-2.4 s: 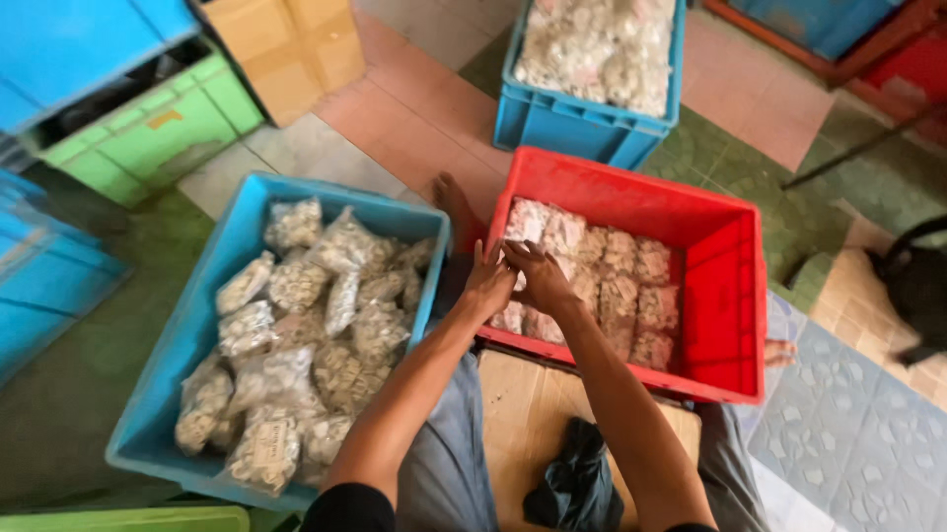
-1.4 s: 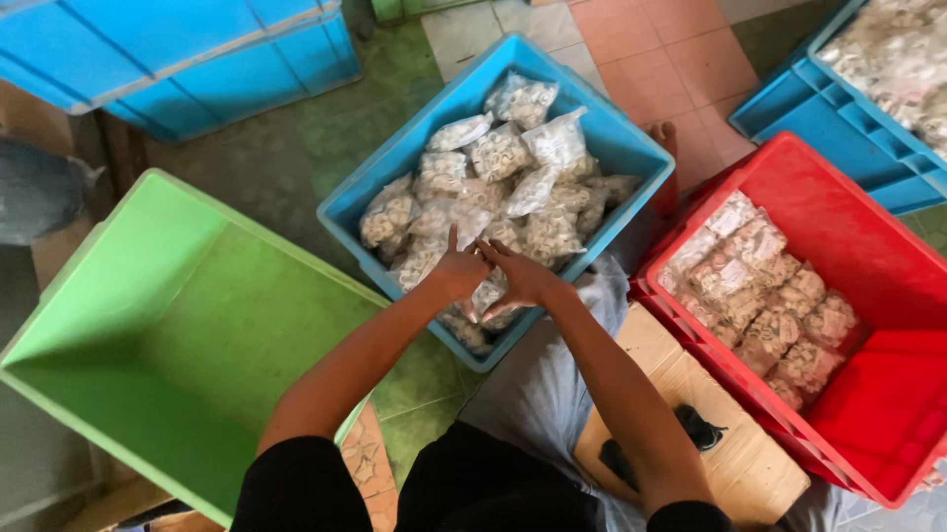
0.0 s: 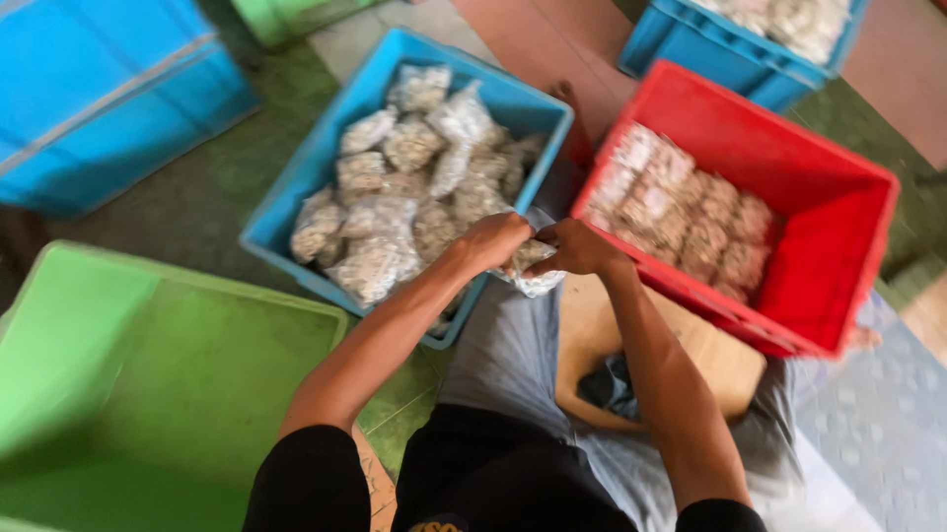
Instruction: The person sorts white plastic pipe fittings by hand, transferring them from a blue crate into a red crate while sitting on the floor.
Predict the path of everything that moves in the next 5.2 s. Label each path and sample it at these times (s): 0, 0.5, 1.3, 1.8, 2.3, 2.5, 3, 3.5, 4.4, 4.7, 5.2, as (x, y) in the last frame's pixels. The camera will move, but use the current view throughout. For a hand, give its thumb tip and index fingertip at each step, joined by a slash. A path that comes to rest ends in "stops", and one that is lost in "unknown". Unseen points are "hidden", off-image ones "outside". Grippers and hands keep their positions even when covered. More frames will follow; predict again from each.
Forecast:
clear bag of white pipe fittings: (533, 267) (645, 318) (643, 304) (618, 325) (625, 318) (627, 311) (626, 314) (624, 317) (634, 313) (619, 316) (635, 313)
dark wiping cloth: (614, 387) (614, 387) (651, 353) (634, 311) (653, 306) (605, 346) (594, 352) (588, 359) (669, 348) (637, 324) (607, 348)
left hand: (510, 271)/(517, 247) (621, 313)/(647, 295) (626, 324)/(644, 284) (614, 350)/(638, 291) (614, 351)/(638, 291) (602, 310)/(635, 291) (602, 315)/(635, 293) (602, 309)/(635, 293) (619, 338)/(647, 289) (602, 341)/(642, 294) (598, 329)/(640, 297)
right hand: (525, 274)/(528, 246) (641, 322)/(647, 297) (661, 374)/(676, 332) (645, 315)/(661, 291) (663, 301)/(683, 287) (615, 354)/(636, 334) (597, 363)/(615, 340) (597, 366)/(599, 336) (705, 327)/(717, 322) (643, 315)/(656, 298) (623, 344)/(624, 324)

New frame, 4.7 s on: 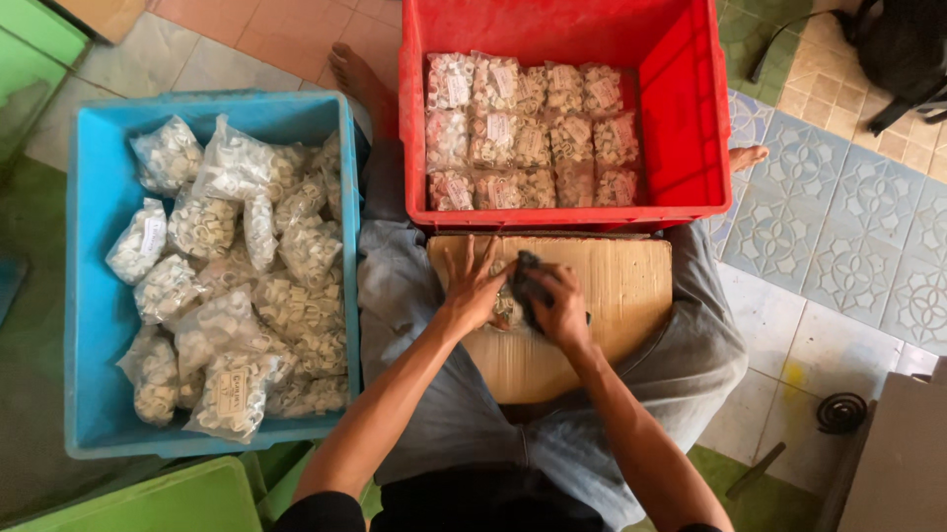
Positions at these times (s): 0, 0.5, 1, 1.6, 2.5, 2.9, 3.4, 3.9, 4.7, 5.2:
clear bag of white pipe fittings: (506, 300) (520, 285) (516, 283) (522, 287) (519, 290) (518, 292) (510, 303) (506, 290) (503, 293) (507, 286)
dark wiping cloth: (533, 287) (518, 326) (522, 319) (518, 329) (512, 339) (510, 337) (544, 308) (555, 303) (535, 308) (513, 319)
left hand: (502, 335)/(516, 264) (495, 320)/(516, 267) (493, 305)/(517, 262) (503, 306)/(521, 271) (498, 307)/(518, 269) (499, 299)/(518, 268) (507, 335)/(518, 265) (518, 320)/(480, 263) (501, 326)/(497, 262) (479, 281)/(495, 263)
right hand: (523, 292)/(525, 272) (520, 333)/(509, 315) (512, 317)/(510, 301) (519, 331)/(512, 318) (500, 338)/(497, 326) (499, 341)/(503, 333) (540, 272)/(550, 273) (549, 271)/(563, 261) (536, 279)/(547, 276) (503, 312)/(514, 304)

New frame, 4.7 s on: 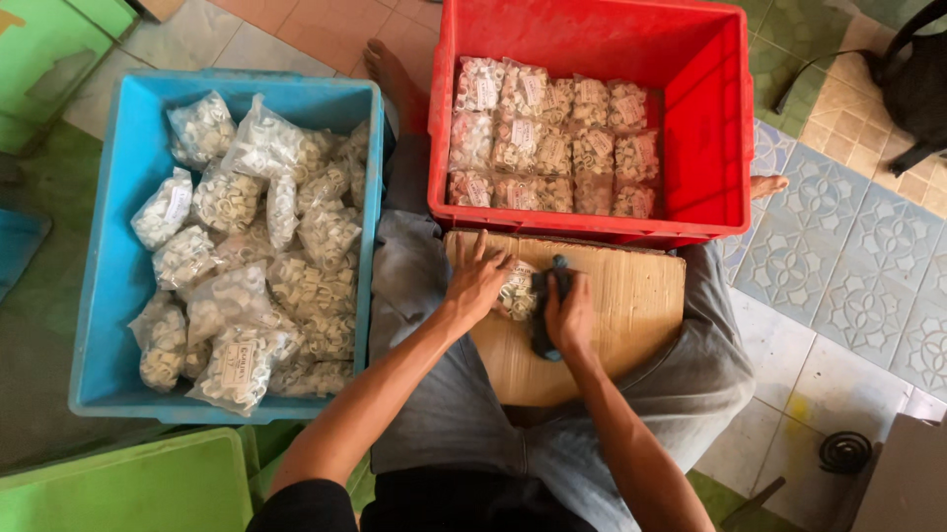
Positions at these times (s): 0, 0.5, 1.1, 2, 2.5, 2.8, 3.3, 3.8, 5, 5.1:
dark wiping cloth: (547, 307) (526, 316) (553, 299) (522, 323) (561, 287) (538, 335) (527, 342) (529, 342) (557, 345) (551, 345)
left hand: (512, 323)/(514, 260) (495, 276)/(512, 260) (513, 305)/(518, 261) (502, 278)/(508, 261) (528, 329)/(529, 263) (513, 328)/(527, 265) (507, 295)/(529, 267) (509, 321)/(528, 262) (516, 300)/(496, 268) (517, 291)/(533, 259)
right hand: (551, 278)/(562, 277) (516, 308)/(528, 301) (562, 270)/(575, 275) (509, 323)/(517, 312) (555, 278)/(571, 251) (544, 331)/(538, 303) (538, 326)/(539, 300) (544, 313)/(544, 288) (585, 301)/(588, 283) (576, 306)/(572, 296)

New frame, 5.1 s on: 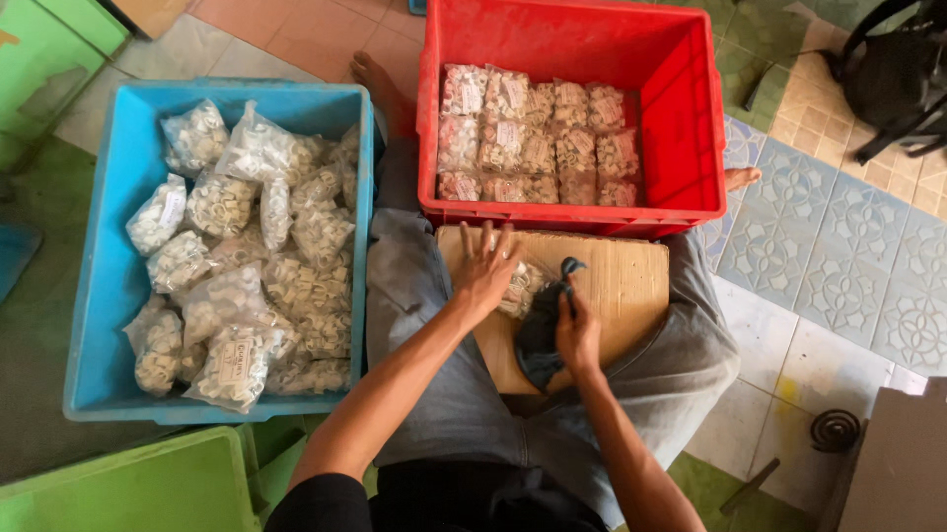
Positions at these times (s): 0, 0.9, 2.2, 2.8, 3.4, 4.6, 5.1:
dark wiping cloth: (542, 331) (535, 324) (542, 291) (528, 262) (503, 311) (558, 251) (517, 309)
left hand: (507, 280)/(521, 248) (512, 282)/(522, 254) (497, 291)/(519, 251) (501, 274)/(511, 256) (496, 271)/(515, 251) (503, 285)/(472, 291) (501, 270)/(518, 256)
right hand: (563, 292)/(559, 283) (547, 279)/(550, 252) (537, 294)/(551, 256) (530, 255)/(547, 228) (501, 321)/(521, 284) (567, 242)/(564, 255) (516, 336)/(526, 293)

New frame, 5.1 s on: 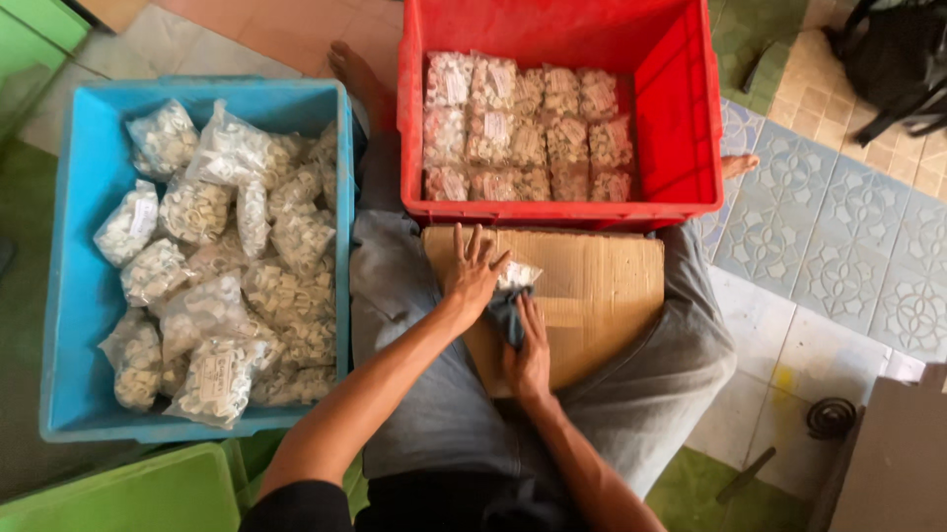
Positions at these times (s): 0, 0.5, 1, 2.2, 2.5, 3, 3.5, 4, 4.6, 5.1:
clear bag of white pipe fittings: (513, 281) (512, 278) (516, 270) (506, 295) (515, 281) (514, 282) (508, 288) (527, 267) (532, 293) (529, 287)
dark wiping cloth: (507, 315) (504, 318) (514, 299) (538, 257) (509, 315) (516, 325) (550, 298) (583, 314) (569, 289) (518, 312)
left hand: (490, 274)/(508, 257) (488, 270)/(507, 253) (490, 276)/(507, 253) (501, 321)/(507, 262) (492, 298)/(507, 265) (494, 292)/(509, 258) (519, 283)/(490, 255) (510, 291)/(490, 273) (520, 322)/(544, 268) (487, 302)/(521, 260)
right hand: (508, 342)/(517, 298) (501, 340)/(510, 302) (509, 315)/(520, 279) (529, 255)/(539, 237) (512, 341)/(522, 294) (511, 342)/(520, 307) (548, 273)/(545, 284) (588, 280)/(581, 284) (574, 272)/(580, 256) (512, 332)/(501, 305)

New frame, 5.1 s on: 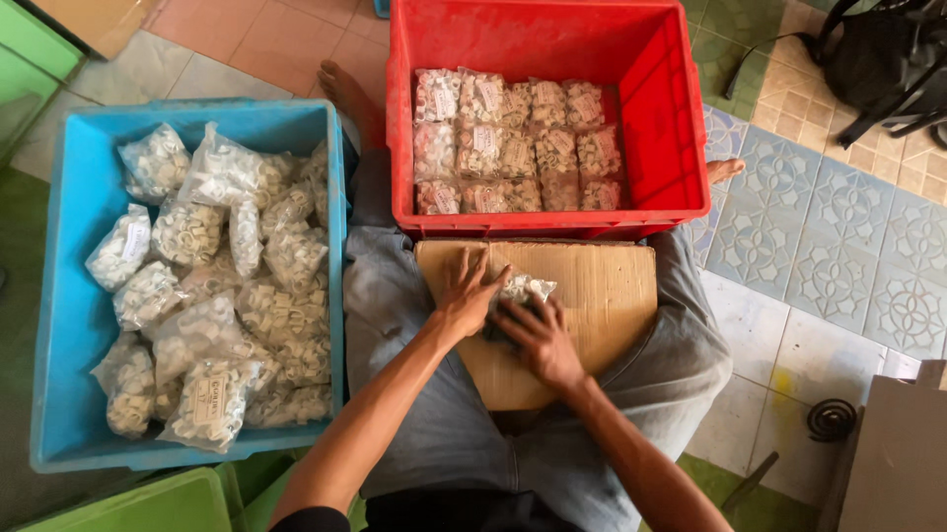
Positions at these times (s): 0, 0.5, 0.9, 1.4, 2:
clear bag of white pipe fittings: (521, 297) (516, 299) (523, 290) (504, 302) (503, 311)
dark wiping cloth: (511, 322) (516, 317) (518, 322) (534, 307) (532, 316)
left hand: (480, 313)/(512, 270) (494, 311)/(510, 267) (483, 317)/(510, 265) (502, 331)/(510, 263) (493, 339)/(509, 265)
right hand: (505, 342)/(493, 316) (517, 325)/(507, 291) (518, 344)/(503, 313) (514, 326)/(531, 290) (547, 324)/(539, 285)

